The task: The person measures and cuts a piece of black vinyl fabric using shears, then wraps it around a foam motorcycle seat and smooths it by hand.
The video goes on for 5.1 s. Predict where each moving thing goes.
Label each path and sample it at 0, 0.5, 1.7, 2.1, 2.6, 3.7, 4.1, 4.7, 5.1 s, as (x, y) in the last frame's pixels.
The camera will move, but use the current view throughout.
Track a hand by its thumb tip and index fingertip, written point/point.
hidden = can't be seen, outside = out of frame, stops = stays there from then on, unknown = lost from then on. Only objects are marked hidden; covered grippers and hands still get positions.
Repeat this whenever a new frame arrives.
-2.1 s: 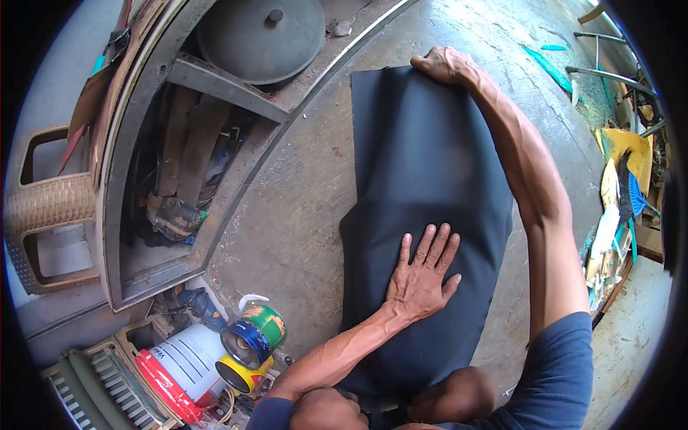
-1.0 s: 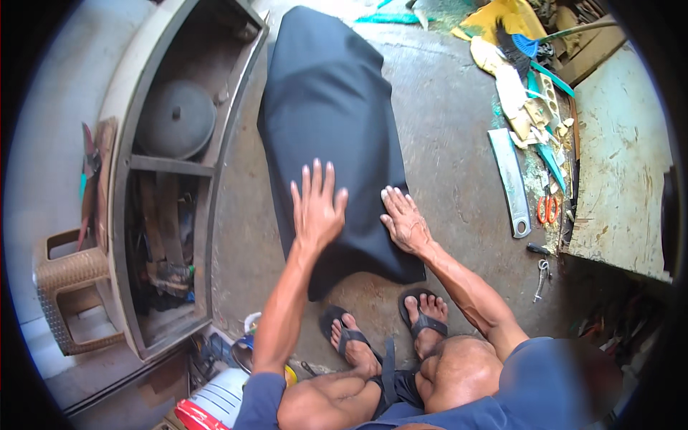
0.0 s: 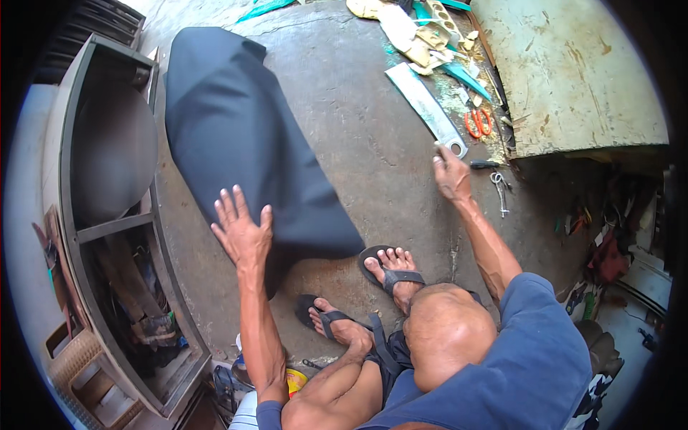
black vinyl sheet with white backing: (253, 150) (213, 164) (230, 173) (233, 175) (240, 169) (239, 194) (240, 189) (232, 186) (231, 186)
orange-handled shears: (475, 114) hidden (360, 181) (362, 184) (367, 184) (336, 281) (330, 277) (312, 279) (303, 278)
left hand: (265, 208)/(233, 188) (245, 273)/(230, 289) (256, 283)/(254, 281) (269, 278)/(262, 276) (262, 274)/(258, 275) (313, 281)/(315, 278) (317, 282)/(320, 278) (320, 288)/(322, 281) (320, 293)/(322, 286)
right hand: (437, 156)/(438, 144) (463, 105)/(465, 102) (370, 189)/(377, 178) (366, 189)/(379, 178) (365, 190)/(377, 179) (339, 284)/(358, 283) (332, 282)/(351, 279) (317, 280)/(330, 282) (306, 281)/(318, 284)

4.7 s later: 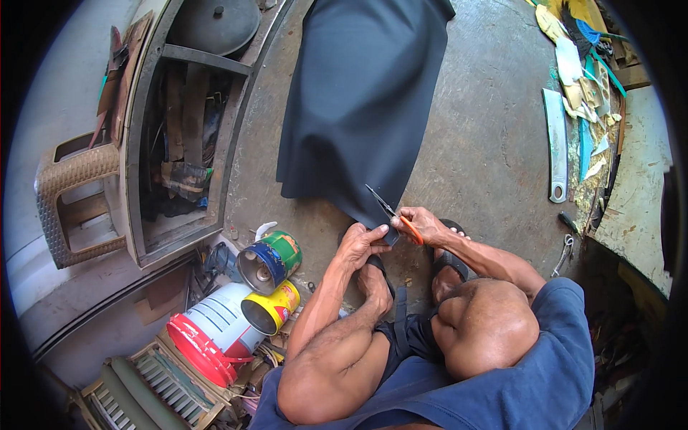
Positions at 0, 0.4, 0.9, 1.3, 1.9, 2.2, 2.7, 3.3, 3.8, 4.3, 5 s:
black vinyl sheet with white backing: (363, 86) (363, 86) (364, 83) (365, 82) (363, 71) (365, 70) (359, 70) (355, 65) (353, 66) (366, 75) (361, 77)
orange-handled shears: (393, 215) (386, 209) (378, 198) (368, 184) (357, 170) (361, 158) (355, 142) (345, 131) (329, 131) (480, 135) (488, 143)
left hand: (387, 228)/(389, 223) (384, 232)/(386, 228) (382, 234)/(384, 233) (383, 236)/(384, 235) (382, 238)/(383, 240) (385, 236)/(386, 238) (392, 235)/(394, 239) (397, 232)/(396, 238) (394, 234)/(395, 237) (289, 246)/(291, 237) (287, 253)/(289, 241)
right hand: (391, 219)/(398, 228) (380, 213)/(386, 223) (370, 199)/(373, 209) (364, 187)/(368, 197) (354, 174)/(362, 186) (360, 157)/(364, 173) (362, 141)/(377, 156) (352, 130)/(375, 144) (335, 128)/(367, 136) (473, 140)/(476, 134) (381, 34)/(388, 14)

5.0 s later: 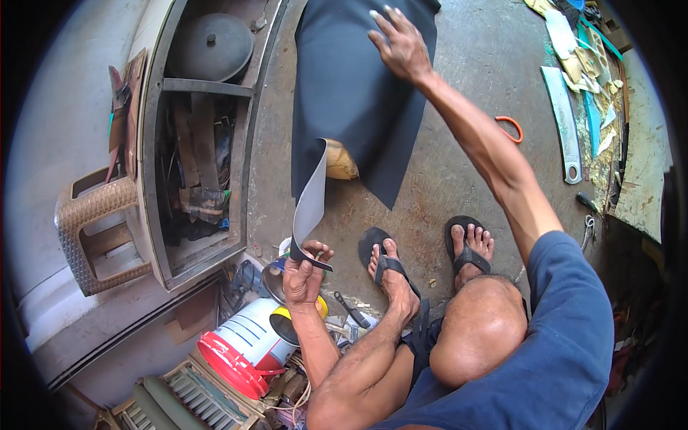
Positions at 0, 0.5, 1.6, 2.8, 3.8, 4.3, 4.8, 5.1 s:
black vinyl sheet with white backing: (360, 84) (362, 82) (289, 48) (448, 92) (300, 172) (416, 232) (459, 240) (445, 214)
yellow foam motorcycle seat: (340, 160) (340, 160) (280, 117) (358, 26) stops
left hand: (308, 265)/(310, 253) (302, 273)/(306, 262) (342, 154)/(306, 146) (453, 180)/(447, 145) (198, 353)/(191, 345) (415, 376)/(406, 371) (402, 350)/(396, 347) (386, 316)/(377, 314)
right hand: (373, 37)/(376, 16) (337, 165)/(328, 134) (296, 4)/outside (505, 19)/outside unknown

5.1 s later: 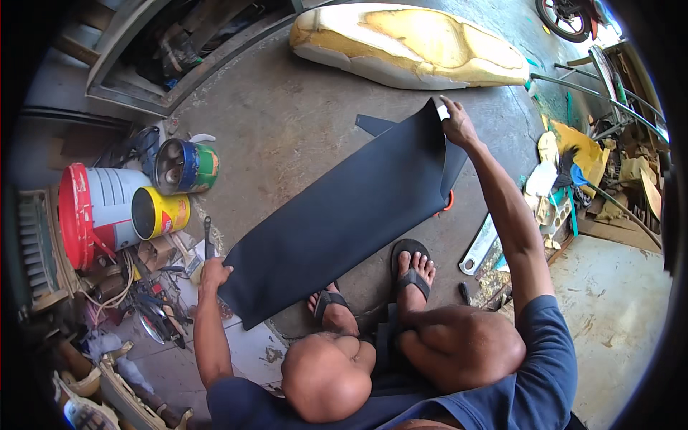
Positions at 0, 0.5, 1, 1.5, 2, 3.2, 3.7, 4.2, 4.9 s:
black vinyl sheet with white backing: (344, 215) (351, 211) (358, 204) (354, 206) (355, 208) (356, 197) (366, 198) (372, 195) (372, 196)
orange-handled shears: (448, 201) (448, 201) (448, 201) (448, 201) (448, 201) (448, 201) (448, 201) (448, 201) (475, 238)
left hand: (230, 270)/(223, 263) (228, 269)/(221, 261) (228, 269)/(219, 261) (230, 268)/(221, 262) (230, 268)/(219, 260) (227, 258)/(222, 256) (295, 216)/(297, 203) (425, 225)/(431, 208) (428, 228)/(432, 210)
right hand: (446, 119)/(441, 100) (455, 143)/(457, 139) (445, 159)/(452, 157) (426, 173)/(440, 178) (439, 177)/(443, 185) (441, 215)/(448, 202) (451, 213)/(462, 209) (455, 212)/(455, 205) (447, 252)/(459, 249)

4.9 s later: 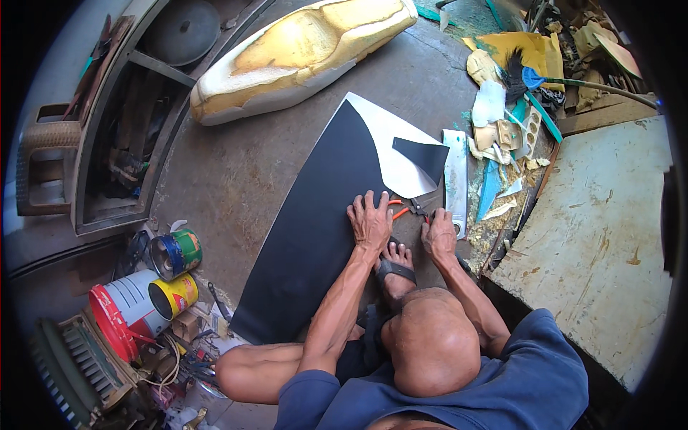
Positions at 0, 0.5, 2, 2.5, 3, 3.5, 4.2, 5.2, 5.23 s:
orange-handled shears: (412, 210) (462, 232) (421, 217) (416, 212) (413, 210) (405, 209) (391, 209) (382, 203) (383, 203)
left hand: (388, 211)/(384, 192) (400, 214)/(393, 194) (391, 200)/(387, 193) (391, 202)/(390, 197) (391, 202)/(390, 197) (390, 201)/(389, 197) (382, 197)/(378, 193) (369, 188)/(366, 185) (369, 188)/(366, 184)
right hand: (422, 223)/(434, 215) (464, 233)/(465, 227) (416, 219)/(430, 222) (408, 215)/(427, 218) (404, 212)/(422, 219) (398, 211)/(417, 219) (386, 208)/(401, 220) (374, 194)/(382, 215) (374, 193)/(382, 214)

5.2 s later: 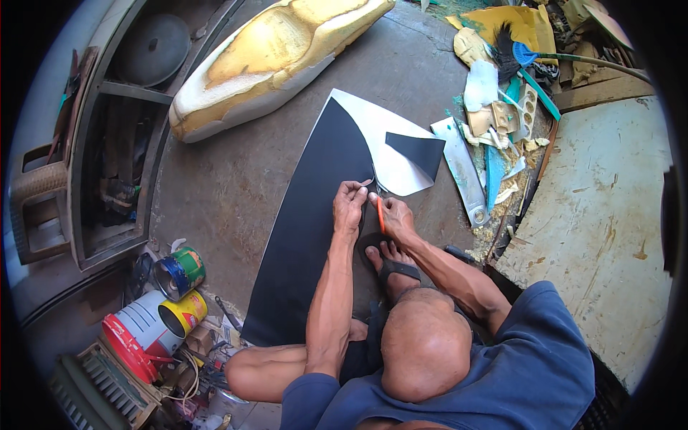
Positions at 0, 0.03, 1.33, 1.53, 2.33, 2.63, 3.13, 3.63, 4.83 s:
orange-handled shears: (380, 201) (380, 201) (377, 181) (369, 172) (373, 162) (372, 158) (364, 144) (370, 144) (353, 126)
left hand: (364, 187)/(361, 184) (364, 187)/(361, 184) (356, 187)/(352, 184) (352, 188)/(348, 185) (353, 188)/(348, 185) (352, 189)/(348, 185) (350, 191)/(346, 188) (350, 191)/(346, 187) (343, 192)/(340, 189)
right hand: (370, 194)/(381, 212) (370, 192)/(380, 211) (368, 172)/(381, 195) (361, 166)/(377, 189) (364, 153)/(382, 178) (362, 150)/(380, 170) (356, 140)/(376, 162) (357, 137)/(379, 155) (345, 123)/(374, 138)

